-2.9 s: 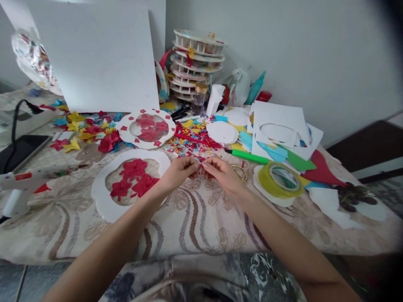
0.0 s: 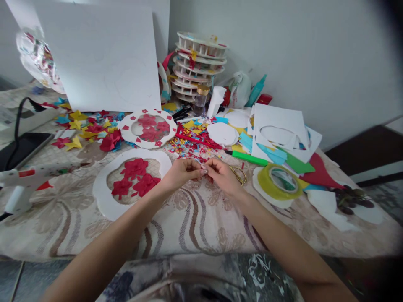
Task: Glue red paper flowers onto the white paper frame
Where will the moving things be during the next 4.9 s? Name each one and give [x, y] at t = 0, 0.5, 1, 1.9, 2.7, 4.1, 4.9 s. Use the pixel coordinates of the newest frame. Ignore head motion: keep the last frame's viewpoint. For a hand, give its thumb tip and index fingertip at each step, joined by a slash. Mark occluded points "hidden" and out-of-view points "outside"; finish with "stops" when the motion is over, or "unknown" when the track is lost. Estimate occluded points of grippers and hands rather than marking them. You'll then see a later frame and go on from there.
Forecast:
small blue paper piece: [203, 168] [200, 166] [201, 165] [202, 165] [200, 165] [201, 168] [197, 161]
gold-handled scissors: [236, 173] [236, 173] [236, 173] [236, 173] [236, 173] [236, 173] [228, 165]
left hand: [209, 172]/[203, 173] [206, 172]/[202, 175] [206, 169]/[201, 175] [208, 173]/[204, 178] [205, 167]/[201, 174] [205, 167]/[200, 173] [201, 160]/[196, 165]
right hand: [203, 166]/[206, 171] [204, 165]/[206, 172] [207, 162]/[207, 170] [207, 162]/[206, 172] [206, 166]/[205, 169] [203, 168]/[205, 173] [237, 174]/[234, 165]

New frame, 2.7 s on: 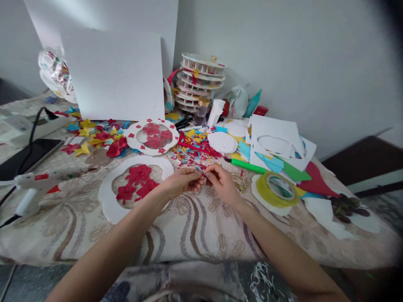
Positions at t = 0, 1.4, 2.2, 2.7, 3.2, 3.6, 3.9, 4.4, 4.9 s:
small blue paper piece: [201, 171] [202, 174] [198, 168] [199, 167] [199, 164] stops
gold-handled scissors: [236, 180] [236, 180] [227, 172] [212, 170] [215, 173] [208, 175] [208, 177] stops
left hand: [206, 173]/[202, 180] [206, 173]/[201, 180] [202, 167]/[197, 172] [202, 167]/[199, 171] [201, 165]/[197, 168] stops
right hand: [207, 172]/[206, 175] [204, 175]/[206, 179] [236, 181]/[233, 172] [213, 181]/[213, 179] [217, 180]/[214, 187] [209, 183]/[213, 193] stops

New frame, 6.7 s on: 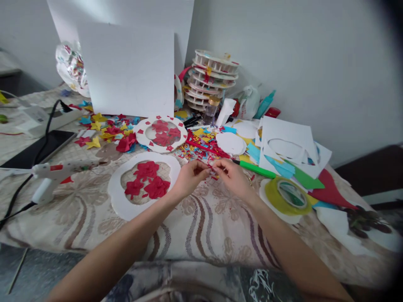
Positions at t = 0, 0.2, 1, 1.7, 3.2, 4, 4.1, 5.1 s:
left hand: [212, 171]/[208, 171] [212, 172]/[208, 172] [216, 175]/[211, 179] [214, 174]/[210, 176] [212, 171]/[209, 174] [212, 170]/[210, 174] [213, 171]/[210, 173] [215, 173]/[211, 177]
right hand: [215, 168]/[212, 171] [214, 172]/[213, 176] [217, 174]/[214, 174] [217, 175]/[212, 175] [216, 177]/[210, 175] [215, 176]/[211, 175] [215, 177]/[211, 176] [216, 172]/[216, 174]

